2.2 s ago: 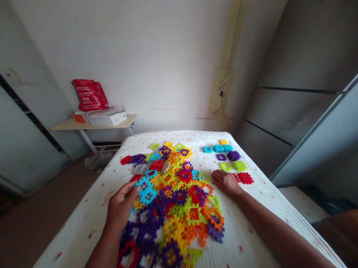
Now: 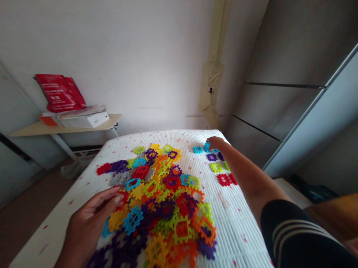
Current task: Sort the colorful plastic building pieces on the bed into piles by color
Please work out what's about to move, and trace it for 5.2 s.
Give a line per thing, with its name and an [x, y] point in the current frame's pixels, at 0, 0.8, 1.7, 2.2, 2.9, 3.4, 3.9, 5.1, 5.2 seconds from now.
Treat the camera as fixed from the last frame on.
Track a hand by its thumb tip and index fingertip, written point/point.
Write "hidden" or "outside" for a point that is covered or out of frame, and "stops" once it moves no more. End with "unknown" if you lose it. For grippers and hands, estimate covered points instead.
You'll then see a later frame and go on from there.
light blue window tile: [133, 220] [131, 220] [166, 203] [171, 212] [208, 146] [206, 149] stops
light blue square frame tile: [105, 229] [105, 229] [105, 229] [105, 229] [105, 229] [103, 230] [102, 230] [131, 210] [141, 211]
left hand: [121, 197]/[119, 190] [130, 226]/[134, 211] [156, 202]/[163, 203] [163, 211]/[169, 212] [99, 199]/[100, 197] [111, 201]/[117, 197] [101, 228]/[105, 224] [126, 204]/[125, 192] [134, 206]/[131, 188]
right hand: [210, 151]/[207, 144] [201, 162]/[197, 155] [187, 199]/[183, 181] [174, 226]/[161, 199] [210, 150]/[206, 142] [210, 149]/[204, 140] [204, 182]/[200, 180] [185, 186]/[180, 181] [165, 205]/[159, 191]

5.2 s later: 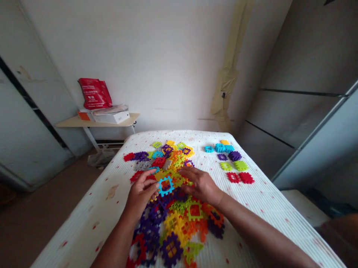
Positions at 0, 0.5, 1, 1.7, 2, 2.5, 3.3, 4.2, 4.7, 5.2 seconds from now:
light blue square frame tile: [166, 186] [167, 189] [208, 146] [206, 148] [208, 148] [208, 148] [208, 148] hidden hidden hidden
light blue open frame tile: [154, 170] [154, 170] [154, 170] [154, 170] [154, 170] [158, 173] [169, 179] [207, 148] [207, 148] [210, 148]
left hand: [160, 183]/[155, 171] [167, 184]/[161, 174] [155, 179]/[149, 172] [146, 177]/[143, 173] [149, 176]/[148, 171] unknown
right hand: [183, 186]/[179, 175] [170, 193]/[167, 186] [209, 148]/[206, 141] [208, 153]/[208, 152] [207, 150]/[203, 144] [209, 174]/[204, 175] [172, 189]/[167, 171] [211, 153]/[207, 146] [209, 153]/[205, 145] [199, 174]/[197, 169]

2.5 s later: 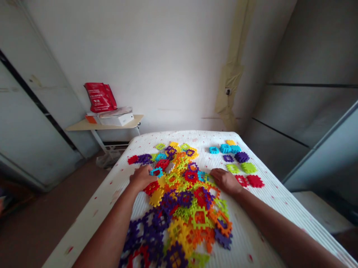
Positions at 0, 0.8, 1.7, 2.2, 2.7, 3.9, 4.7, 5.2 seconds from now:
light blue open frame tile: [161, 177] [171, 184] [212, 148] [211, 149] [214, 149] stops
light blue window tile: [202, 176] [202, 176] [202, 176] [202, 176] [202, 175] [181, 190] [221, 144] [225, 145]
right hand: [214, 177]/[209, 177] [175, 195]/[169, 176] [215, 154]/[212, 147] [214, 154]/[209, 146] [204, 177]/[202, 171] [183, 199]/[179, 186] [221, 150]/[217, 141] [230, 149]/[224, 144]

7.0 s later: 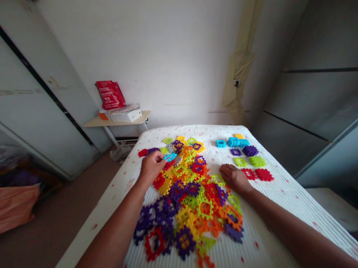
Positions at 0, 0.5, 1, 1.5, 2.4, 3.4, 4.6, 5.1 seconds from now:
light blue window tile: [170, 157] [176, 177] [184, 184] [212, 153] [232, 139] stops
purple window tile: [192, 189] [192, 189] [192, 189] [192, 189] [192, 189] [192, 189] [190, 191] [184, 185]
left hand: [164, 160]/[163, 160] [166, 180]/[169, 180] [173, 184]/[178, 186] [175, 183]/[180, 182] [174, 183]/[178, 181] [133, 185]/[133, 183] [182, 196]/[191, 192] [181, 187]/[185, 184]
right hand: [222, 172]/[220, 174] [216, 172]/[211, 170] [184, 199]/[178, 181] [212, 162]/[207, 148] [236, 145]/[231, 134] [239, 218]/[233, 199] [219, 188]/[222, 192] [220, 188]/[222, 192]

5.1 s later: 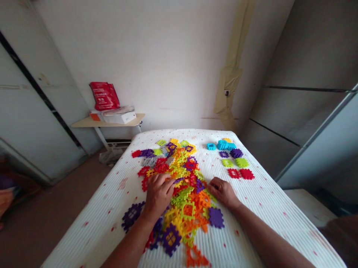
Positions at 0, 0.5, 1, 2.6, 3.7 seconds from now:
purple window tile: [176, 182] [177, 176] [183, 183] [222, 153] [224, 154]
solid purple square tile: [216, 217] [216, 217] [216, 217] [216, 217] [203, 188]
left hand: [173, 184]/[177, 181] [174, 175]/[168, 162] [183, 179]/[173, 165] [184, 191]/[188, 188] [198, 185]/[199, 187]
right hand: [209, 185]/[210, 190] [199, 185]/[196, 172] [183, 190]/[181, 179] [223, 154]/[218, 151] [211, 189]/[208, 174]

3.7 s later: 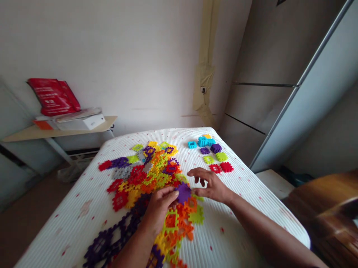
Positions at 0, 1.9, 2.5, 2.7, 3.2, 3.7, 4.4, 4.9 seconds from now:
solid purple square tile: [183, 194] hidden [215, 148] stops
purple square frame tile: hidden [147, 202] [146, 205] [145, 207] [145, 206] [145, 199] [156, 191] [172, 197]
left hand: [178, 191]/[180, 193] [138, 187]/[138, 184] [143, 206]/[143, 198] [139, 205]/[143, 201] [138, 205]/[143, 201] [141, 198]/[143, 192] [148, 196]/[152, 196] [162, 207]/[169, 207]

